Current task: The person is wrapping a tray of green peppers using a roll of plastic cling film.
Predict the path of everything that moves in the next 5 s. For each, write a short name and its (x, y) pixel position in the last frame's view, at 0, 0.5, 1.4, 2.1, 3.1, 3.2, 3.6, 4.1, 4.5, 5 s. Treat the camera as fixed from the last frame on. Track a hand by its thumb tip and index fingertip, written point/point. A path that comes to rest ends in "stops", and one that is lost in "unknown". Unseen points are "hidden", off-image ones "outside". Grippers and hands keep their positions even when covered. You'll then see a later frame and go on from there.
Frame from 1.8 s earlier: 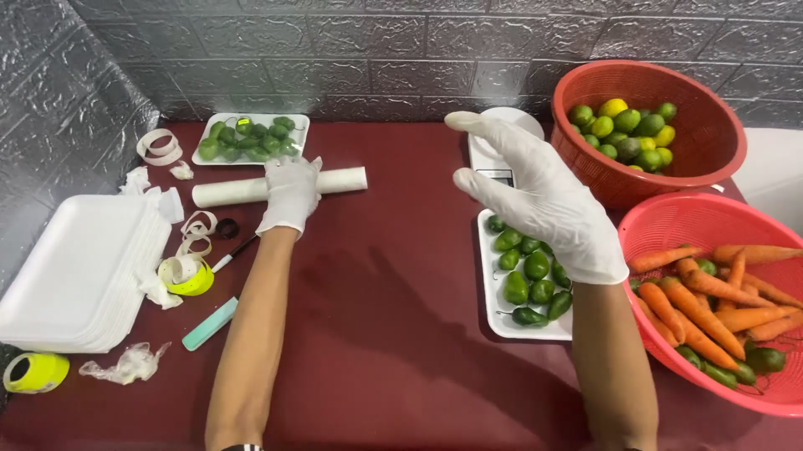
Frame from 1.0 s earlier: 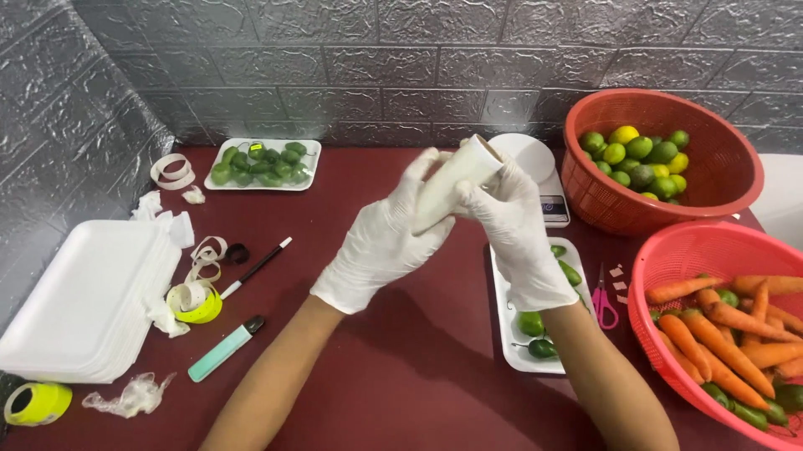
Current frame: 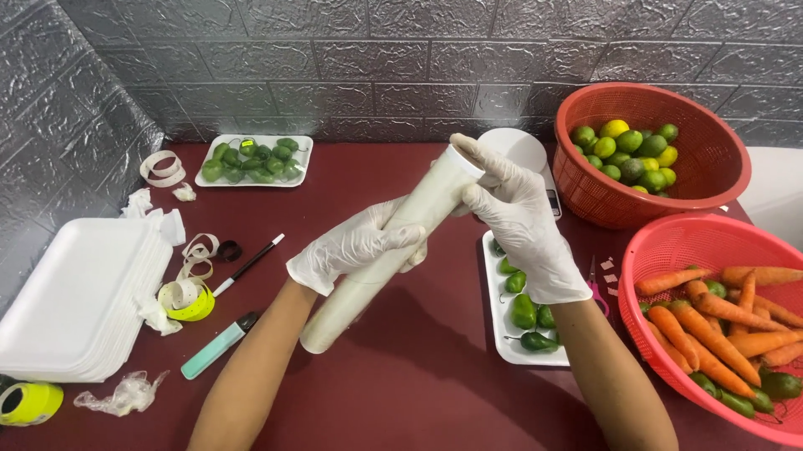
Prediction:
roll of cling film: (394, 244) (394, 243) (456, 198) (416, 214) (392, 200) (391, 198) (393, 200) (405, 212) (395, 219) (391, 221)
left hand: (425, 234)/(438, 223) (427, 233)/(438, 221) (420, 191)/(445, 163) (426, 235)/(439, 186) (416, 222)/(416, 156) (415, 221)/(415, 154) (413, 221)/(417, 154) (419, 228)/(429, 181) (399, 226)/(423, 204) (397, 227)/(419, 205)
right hand: (465, 190)/(465, 147) (447, 205)/(454, 129) (497, 144)/(493, 129) (481, 168)/(500, 123) (479, 157)/(482, 158) (488, 158)/(493, 161) (486, 164)/(493, 175) (449, 187)/(491, 112) (461, 191)/(489, 126) (466, 190)/(482, 132)

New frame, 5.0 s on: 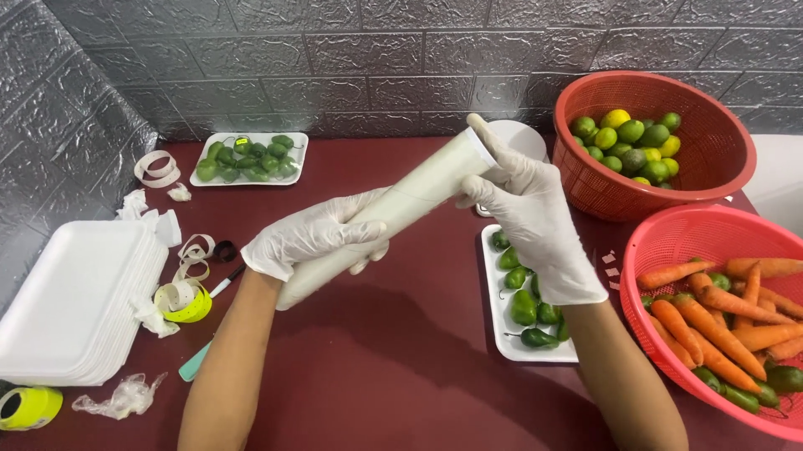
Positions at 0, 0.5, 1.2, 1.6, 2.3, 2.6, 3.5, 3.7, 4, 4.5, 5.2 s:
roll of cling film: (385, 218) (382, 219) (378, 203) (383, 200) (384, 194) (389, 197) (387, 193) (383, 190) (385, 185) (393, 183) (389, 165)
left hand: (392, 225)/(415, 201) (387, 230)/(409, 207) (384, 219)/(407, 173) (405, 218)/(413, 160) (396, 210)/(408, 154) (402, 209)/(413, 156) (403, 208)/(410, 154) (398, 205)/(405, 152) (405, 200)/(412, 146) (410, 190)/(411, 130) (400, 174)/(390, 122)
right hand: (462, 185)/(478, 124) (475, 182)/(477, 132) (483, 167)/(480, 120) (463, 156)/(477, 150) (481, 147)/(486, 157) (488, 141)/(493, 150) (428, 181)/(435, 183) (430, 179)/(440, 176) (417, 193)/(416, 182) (411, 198)/(417, 199) (392, 209)/(400, 209)

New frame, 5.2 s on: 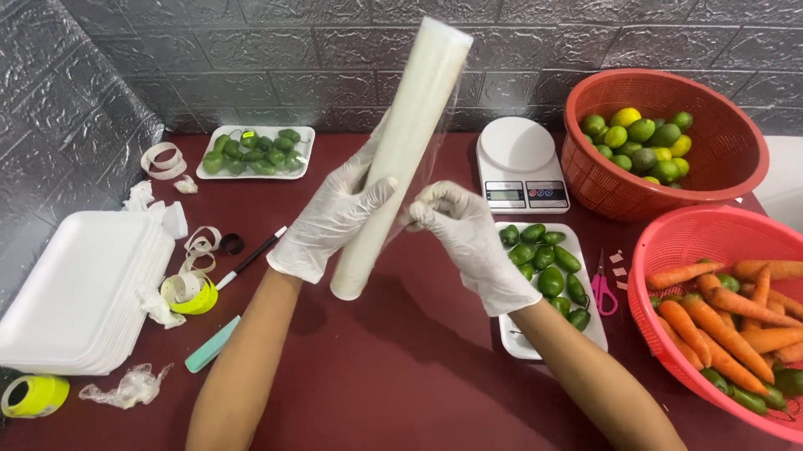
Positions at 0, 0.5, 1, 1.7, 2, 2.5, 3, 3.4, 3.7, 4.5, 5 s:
roll of cling film: (399, 160) (387, 149) (373, 140) (349, 138) (328, 134) (371, 157) (412, 189) (410, 195) (413, 196) (441, 210) (398, 170)
left hand: (411, 170)/(401, 117) (385, 148)/(375, 103) (372, 145)/(360, 105) (337, 139)/(342, 110) (315, 137)/(324, 98) (356, 161)/(382, 138) (410, 185)/(425, 150) (412, 193)/(429, 158) (422, 201)/(434, 159) (459, 235)/(456, 197) (410, 177)/(405, 135)
right hand: (401, 205)/(409, 206) (378, 236)/(387, 231) (370, 247)/(378, 233) (410, 201)/(432, 155) (459, 207)/(536, 82) (483, 173)/(488, 104) (483, 149)/(482, 158) (519, 130)/(493, 133) (509, 133)/(507, 148) (567, 137)/(559, 142) (534, 126)/(494, 140)

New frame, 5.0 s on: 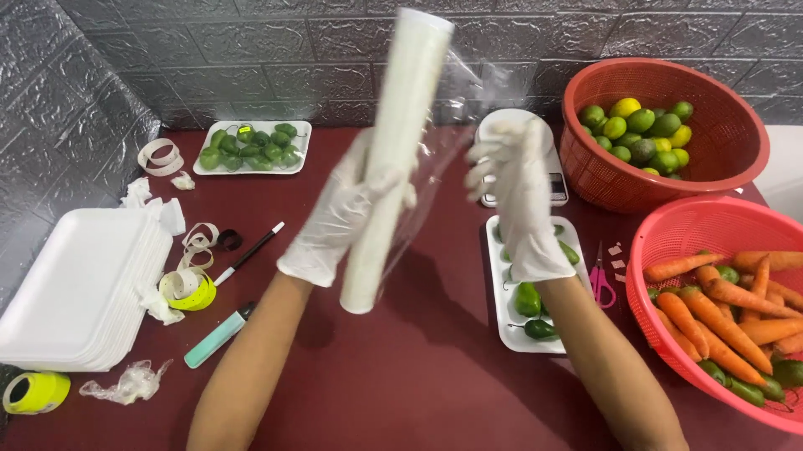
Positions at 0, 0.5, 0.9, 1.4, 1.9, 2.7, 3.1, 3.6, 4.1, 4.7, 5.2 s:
roll of cling film: (393, 163) (343, 150) (326, 145) (362, 158) (371, 160) (379, 170) (399, 172) (409, 187) (423, 190) (418, 184) (396, 176)
left hand: (405, 169)/(399, 127) (366, 140)/(358, 102) (345, 141)/(338, 94) (380, 167)/(377, 116) (398, 175)/(397, 121) (406, 184)/(411, 132) (413, 183)/(417, 138) (436, 194)/(439, 149) (451, 217)/(424, 155) (451, 222)/(425, 146) (429, 189)/(400, 142)
right hand: (530, 116)/(490, 131) (358, 274)/(360, 255) (374, 252)/(380, 242) (436, 175)/(397, 171) (425, 190)/(421, 185) (459, 154)/(454, 162) (501, 135)/(461, 149) (491, 146)/(476, 156) (517, 151)/(503, 151) (532, 144)/(515, 143) (540, 127)/(524, 129)

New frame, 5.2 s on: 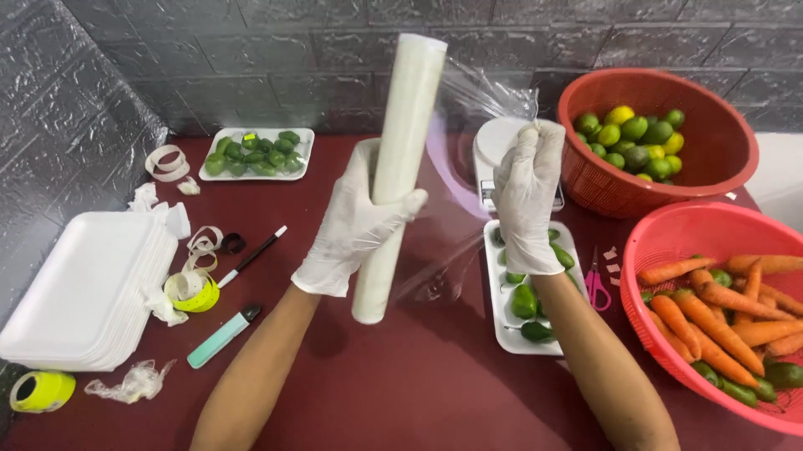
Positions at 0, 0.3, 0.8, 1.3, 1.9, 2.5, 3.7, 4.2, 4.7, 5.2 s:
roll of cling film: (395, 180) (380, 180) (343, 214) (331, 289) (327, 302) (343, 297) (343, 297) (343, 297) (327, 302) (306, 305)
left hand: (427, 193)/(399, 149) (417, 194)/(382, 144) (366, 183)/(343, 151) (354, 261)/(328, 262) (354, 253)/(311, 221) (433, 215)/(434, 214) (432, 207)/(434, 200) (422, 196)/(419, 168) (358, 275)/(347, 231) (312, 273)/(303, 232)
right hand: (531, 134)/(517, 137) (537, 123)/(524, 129) (539, 125)/(531, 129) (451, 214)/(460, 207) (444, 230)/(455, 221) (458, 360)/(464, 364) (417, 305)/(424, 265) (384, 278)/(406, 228) stops

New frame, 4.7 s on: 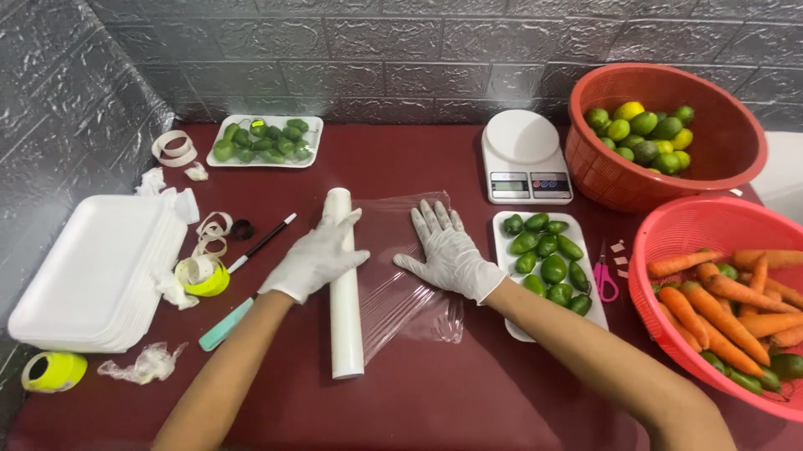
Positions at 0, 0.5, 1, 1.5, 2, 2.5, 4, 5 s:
roll of cling film: (343, 281) (321, 284) stops
white tray of green peppers: (548, 272) (548, 272) (548, 272) (548, 272) (548, 272) (548, 272) (411, 261) (404, 270)
left hand: (368, 257)/(357, 214) (323, 254)/(314, 214) (349, 267)/(315, 225) (342, 267)/(311, 223) (359, 259)/(327, 208) (417, 238)/(392, 179) (372, 251)/(365, 262) (359, 268)/(352, 267)
right hand: (395, 263)/(414, 213) (394, 264)/(414, 213) (426, 342)/(419, 254) (451, 367)/(426, 258) (392, 264)/(406, 207) (452, 260)/(459, 207) (449, 263)/(450, 232) (446, 271)/(452, 241)

